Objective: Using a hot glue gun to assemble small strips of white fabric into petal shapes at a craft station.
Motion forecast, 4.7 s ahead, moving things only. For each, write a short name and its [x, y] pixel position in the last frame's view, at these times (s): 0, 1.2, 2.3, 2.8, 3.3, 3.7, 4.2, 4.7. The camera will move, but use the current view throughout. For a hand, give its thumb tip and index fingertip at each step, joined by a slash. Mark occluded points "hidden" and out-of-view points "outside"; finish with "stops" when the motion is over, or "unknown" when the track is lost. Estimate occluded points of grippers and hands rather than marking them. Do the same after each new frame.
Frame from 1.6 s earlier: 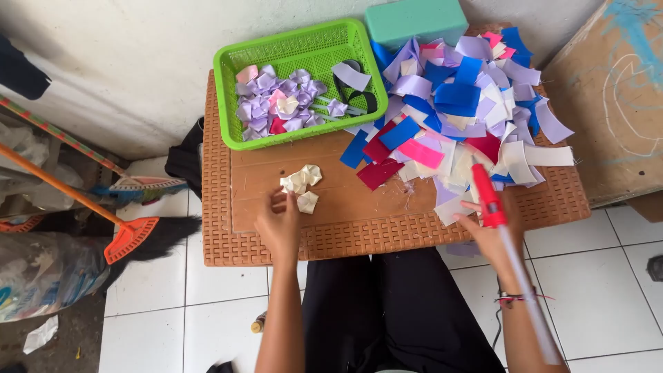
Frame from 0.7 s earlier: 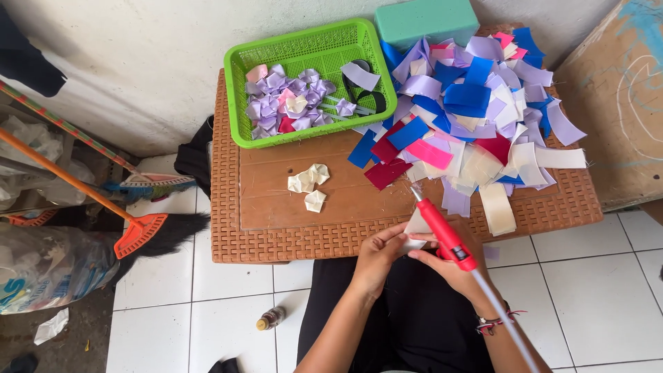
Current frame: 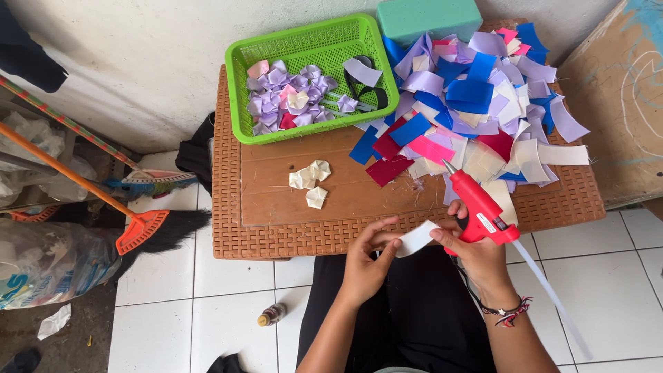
red hot glue gun: [480, 208] [464, 222] [465, 216] [466, 236] [453, 248] stops
white fabric strip: [416, 238] [397, 229] [407, 233] [382, 219] stops
left hand: [401, 243]/[398, 217] [413, 245]/[410, 233] [404, 239]/[406, 233] [389, 232]/[391, 227] stops
right hand: [433, 233]/[459, 218] [421, 240]/[434, 222] [418, 239]/[443, 226] [458, 257]/[449, 246] [442, 268]/[436, 259] [434, 266]/[442, 266] [439, 265]/[451, 263] [432, 268]/[448, 266]

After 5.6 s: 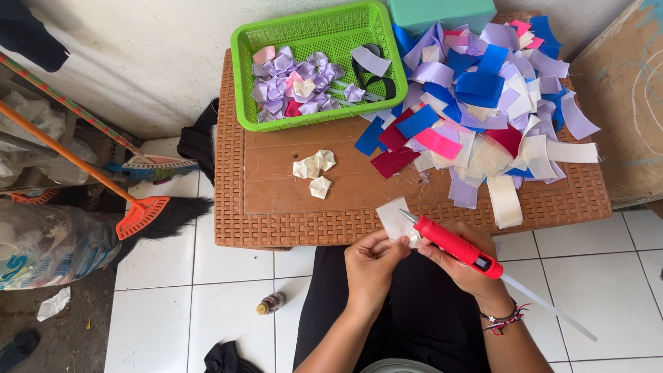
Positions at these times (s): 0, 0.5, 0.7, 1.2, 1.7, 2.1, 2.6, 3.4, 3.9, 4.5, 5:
red hot glue gun: [457, 247] [455, 234] [456, 230] [468, 222] [470, 215] [470, 214] [479, 213] [487, 242] [467, 248] [469, 238] [488, 226]
white fabric strip: [399, 223] [403, 224] [404, 224] [404, 226] [405, 229] [407, 229] [415, 237] [403, 251] [405, 246] stops
left hand: [406, 239]/[405, 228] [412, 243]/[412, 232] [413, 243]/[412, 232] [416, 247]/[410, 230] [416, 248]/[409, 232] [415, 248]/[397, 224] [395, 246]/[388, 213] [397, 247]/[387, 218] [407, 255]/[386, 216] stops
right hand: [422, 250]/[433, 236] [421, 238]/[430, 231] [420, 237]/[436, 238] [425, 240]/[444, 231] [423, 244]/[446, 225] [423, 243]/[447, 225] [431, 238]/[454, 222] [436, 254]/[462, 247] [417, 256]/[436, 249] [413, 256]/[439, 231] [444, 240]/[462, 231]

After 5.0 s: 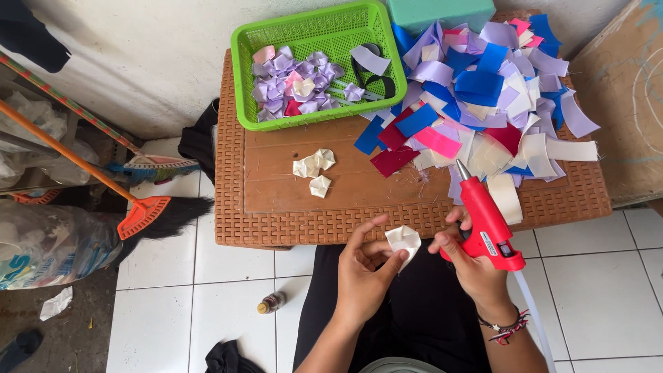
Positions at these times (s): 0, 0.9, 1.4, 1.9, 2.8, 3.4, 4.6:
red hot glue gun: [487, 224] [482, 237] [475, 263] [461, 266] [465, 265] [452, 274] [446, 256]
white fabric strip: [404, 242] [398, 231] [388, 230] [390, 231] [390, 228] [403, 230] [400, 241]
left hand: [406, 252]/[387, 218] [398, 246]/[376, 216] [388, 244]/[364, 217] [391, 246]/[370, 220] [391, 246]/[368, 218] [405, 251]/[378, 216] [393, 242]/[375, 222]
right hand: [443, 238]/[461, 229] [470, 257]/[455, 245] [474, 287]/[444, 267] [453, 287]/[448, 281] [457, 283]/[450, 277] [417, 262]/[427, 259] [415, 256]/[428, 242]

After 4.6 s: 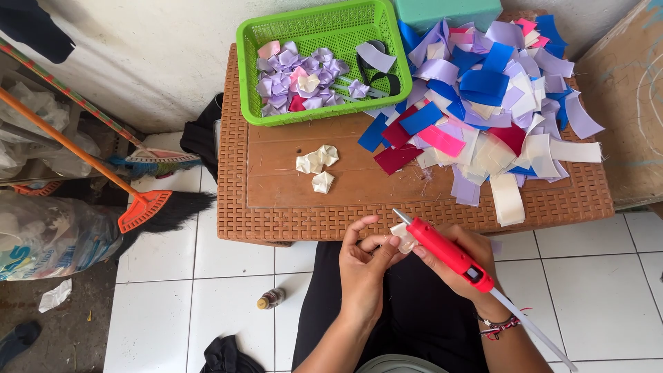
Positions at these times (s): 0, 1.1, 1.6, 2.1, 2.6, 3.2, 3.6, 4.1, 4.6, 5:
red hot glue gun: [449, 254] [470, 230] [470, 223] [470, 218] [469, 216] [469, 209] [472, 203] [502, 192] [557, 161] [545, 177]
white fabric strip: [403, 237] [409, 231] [410, 227] [411, 227] [406, 228] [399, 226] [385, 220] [319, 178] stops
left hand: [396, 238]/[378, 218] [405, 241]/[390, 228] [407, 239]/[389, 223] [406, 239]/[392, 225] [403, 240]/[388, 227] [395, 236]/[382, 225] [380, 232]/[366, 221] [304, 180]/[309, 176] [319, 197]/[314, 197] [398, 216]/[392, 216]
right hand: [417, 253]/[430, 239] [416, 247]/[442, 238] [416, 239]/[438, 219] [417, 237]/[438, 215] [417, 240]/[438, 215] [419, 229]/[439, 211] [427, 217]/[443, 209] [454, 201]/[477, 197] [508, 180]/[533, 170] [508, 195]/[544, 178]

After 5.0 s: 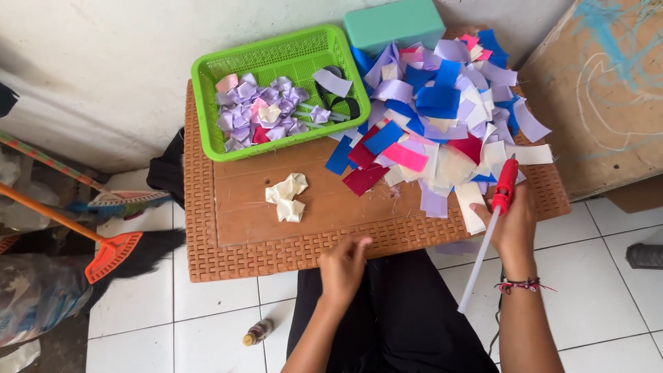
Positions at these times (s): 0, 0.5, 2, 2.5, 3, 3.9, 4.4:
red hot glue gun: [504, 186] [470, 152] [415, 207] [405, 214] [411, 214] [418, 224] [405, 241]
white fabric strip: hidden hidden [340, 222] [371, 239] [327, 229] [372, 258] [363, 249]
left hand: [370, 242]/[366, 241] [387, 249]/[372, 245] [338, 227]/[340, 224] [371, 236]/[370, 236] [332, 228]/[335, 234] [376, 251]/[381, 249] [373, 257]/[369, 250]
right hand: [473, 207]/[504, 188] [464, 177]/[476, 156] [402, 212]/[403, 214] [407, 215]/[399, 222] [411, 220]/[405, 224] [389, 243]/[406, 238] [385, 247]/[389, 246]

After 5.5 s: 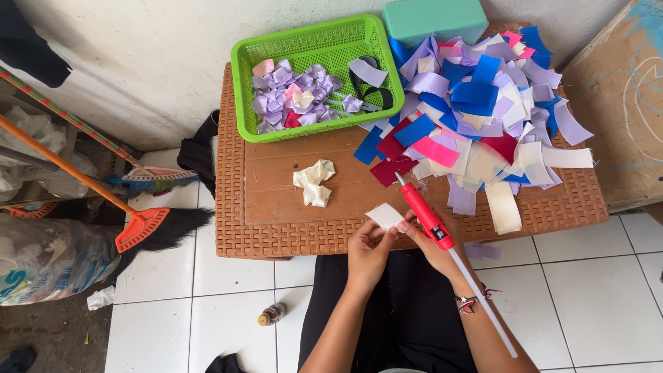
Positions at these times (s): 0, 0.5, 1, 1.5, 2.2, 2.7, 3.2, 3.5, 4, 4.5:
red hot glue gun: [426, 216] [426, 213] [423, 216] [424, 215] [438, 219] [428, 238] stops
white fabric strip: [386, 218] [385, 212] [382, 211] [383, 205] [374, 207] stops
left hand: [399, 228]/[395, 216] [394, 225]/[392, 221] [384, 223]/[383, 219] [383, 226]/[385, 220] [380, 225]/[370, 213] stops
right hand: [399, 223]/[409, 216] [396, 219]/[413, 225] [390, 233]/[410, 229] [392, 226]/[410, 229] [413, 227]/[415, 230] [409, 242]/[420, 249] stops

